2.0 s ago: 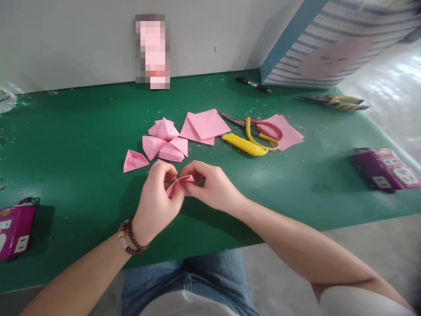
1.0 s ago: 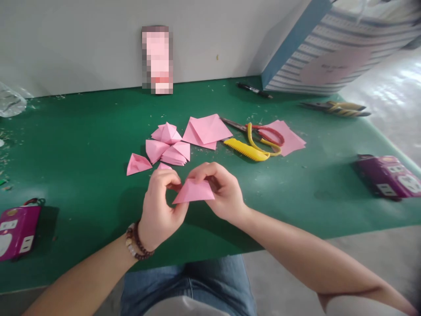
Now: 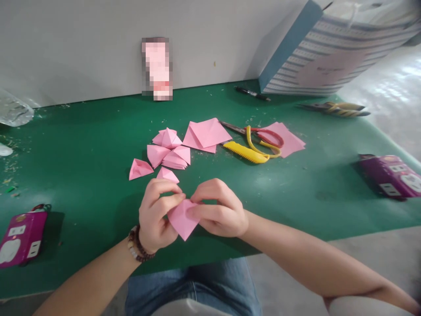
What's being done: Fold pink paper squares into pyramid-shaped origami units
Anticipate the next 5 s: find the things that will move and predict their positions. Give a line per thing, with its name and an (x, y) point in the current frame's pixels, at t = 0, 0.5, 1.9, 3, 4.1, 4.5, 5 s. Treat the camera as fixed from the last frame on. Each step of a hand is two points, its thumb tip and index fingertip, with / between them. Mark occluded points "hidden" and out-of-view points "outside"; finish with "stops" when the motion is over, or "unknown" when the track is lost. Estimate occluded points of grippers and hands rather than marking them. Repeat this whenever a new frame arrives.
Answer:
pink folded origami unit: (184, 219) (187, 198) (190, 192) (190, 195) (186, 188) (185, 190) (188, 193)
left hand: (184, 204)/(191, 200) (185, 193)/(186, 195) (186, 193)/(188, 188) (187, 188)/(186, 185) (179, 185)/(179, 187) (180, 190)/(180, 192) (185, 188)/(176, 202)
right hand: (193, 206)/(188, 211) (194, 190)/(186, 191) (196, 191)/(196, 190) (191, 183)/(189, 183) (194, 188)/(187, 177) (194, 186)/(181, 175) (192, 183)/(191, 190)

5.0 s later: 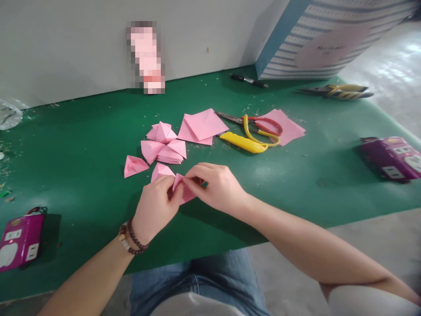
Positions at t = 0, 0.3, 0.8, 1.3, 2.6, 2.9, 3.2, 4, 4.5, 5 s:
pink folded origami unit: (184, 188) (184, 194) (180, 183) (184, 189) (186, 186) (182, 181) (186, 169) (184, 178) (188, 180) (183, 197)
left hand: (181, 182)/(172, 197) (179, 182)/(175, 200) (178, 179)/(177, 187) (177, 181)/(182, 183) (174, 179)/(178, 180) (171, 176)/(176, 176) (177, 179)/(163, 160) (186, 184)/(183, 191) (181, 181)/(179, 191) (181, 185)/(184, 192)
right hand: (188, 177)/(187, 184) (187, 181)/(184, 183) (190, 175)/(191, 182) (188, 179)/(184, 184) (194, 175)/(192, 181) (193, 174)/(192, 176) (201, 170)/(196, 175) (195, 163)/(188, 158) (197, 175)/(190, 163) (192, 189)/(190, 184)

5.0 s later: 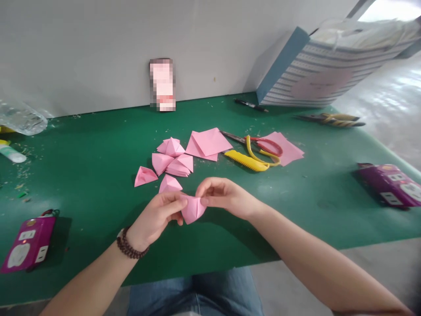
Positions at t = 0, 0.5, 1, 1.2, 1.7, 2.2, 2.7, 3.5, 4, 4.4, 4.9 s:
pink folded origami unit: (192, 208) (174, 177) (170, 182) (168, 186) (166, 191) (168, 183) stops
pink paper square: (212, 142) (212, 142) (212, 142) (212, 142) (212, 142) (212, 142) (208, 141) (205, 138) (206, 136) (205, 186) (200, 217)
left hand: (191, 197)/(192, 204) (141, 164)/(150, 168) (169, 193)/(170, 175) (170, 194)/(170, 179) (164, 202)/(166, 182) (165, 190)/(166, 178) (170, 182)/(164, 172) (170, 183)/(171, 180) (167, 182)/(169, 180) (190, 209)/(183, 186) (185, 206)/(185, 184)
right hand: (201, 202)/(199, 197) (174, 181)/(175, 175) (175, 186)/(170, 180) (177, 181)/(171, 179) (173, 196)/(168, 186) (204, 159)/(196, 153) (217, 150)/(214, 152) (217, 156)/(215, 162) (213, 146)/(216, 150) (228, 215)/(226, 216) (223, 207)/(221, 206)

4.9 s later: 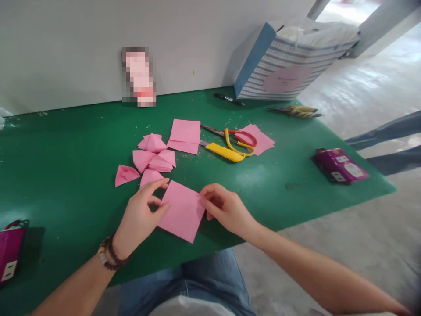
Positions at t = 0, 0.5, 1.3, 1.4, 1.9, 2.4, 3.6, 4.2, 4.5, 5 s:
pink paper square: (182, 211) (179, 207) (182, 188) (182, 188) (181, 188) (182, 189) (179, 201) (188, 201) (190, 200) (184, 204)
left hand: (168, 201)/(167, 180) (169, 202)/(175, 196) (180, 213)/(188, 209) (180, 213)/(187, 209) (176, 210)/(187, 205) (176, 211)/(185, 203) (174, 214)/(183, 205) (176, 215)/(181, 210) (176, 216)/(181, 210) (166, 207)/(182, 209)
right hand: (204, 199)/(203, 197) (198, 215)/(189, 212) (195, 196)/(185, 195) (194, 196)/(185, 195) (196, 194)/(185, 195) (195, 195)/(185, 196) (183, 215)/(181, 214) (205, 225)/(200, 218) (222, 218)/(219, 211) (205, 202)/(203, 206)

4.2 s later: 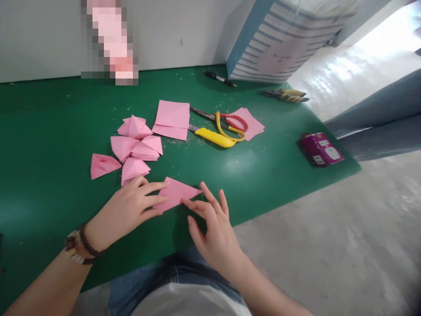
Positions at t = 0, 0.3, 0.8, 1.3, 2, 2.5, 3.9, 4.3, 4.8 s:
left hand: (163, 207)/(169, 201) (163, 208)/(169, 201) (153, 199)/(170, 200) (153, 199)/(165, 203) (156, 201)/(168, 200) (152, 201)/(171, 199) (169, 214)/(174, 207) (165, 209)/(172, 205) (164, 207)/(171, 203)
right hand: (194, 215)/(189, 209) (211, 206)/(209, 199) (194, 192)/(192, 196) (161, 208)/(160, 209) (175, 205)/(182, 188) (191, 210)/(191, 213) (186, 196)/(182, 197) (185, 194)/(179, 193) (183, 193)/(179, 193)

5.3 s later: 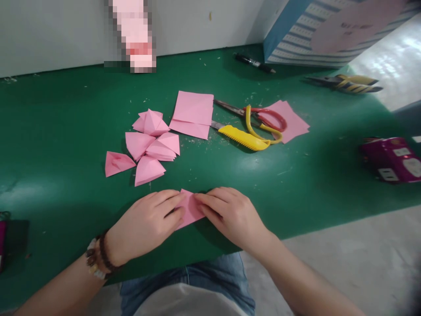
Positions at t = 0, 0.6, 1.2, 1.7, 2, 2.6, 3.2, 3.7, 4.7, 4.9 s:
left hand: (178, 214)/(185, 210) (182, 215)/(187, 206) (181, 219)/(184, 208) (177, 225)/(183, 208) (177, 225)/(182, 209) (175, 224)/(183, 207) (178, 223)/(183, 209) (173, 211)/(186, 208) (176, 216)/(186, 208) (178, 228)/(185, 209)
right hand: (201, 201)/(196, 198) (201, 202)/(195, 199) (191, 218)/(195, 223) (197, 234)/(188, 230) (200, 236)/(190, 228) (212, 230)/(204, 217) (242, 218)/(239, 209) (199, 216)/(198, 221) (174, 232)/(175, 235) (201, 216)/(206, 200)

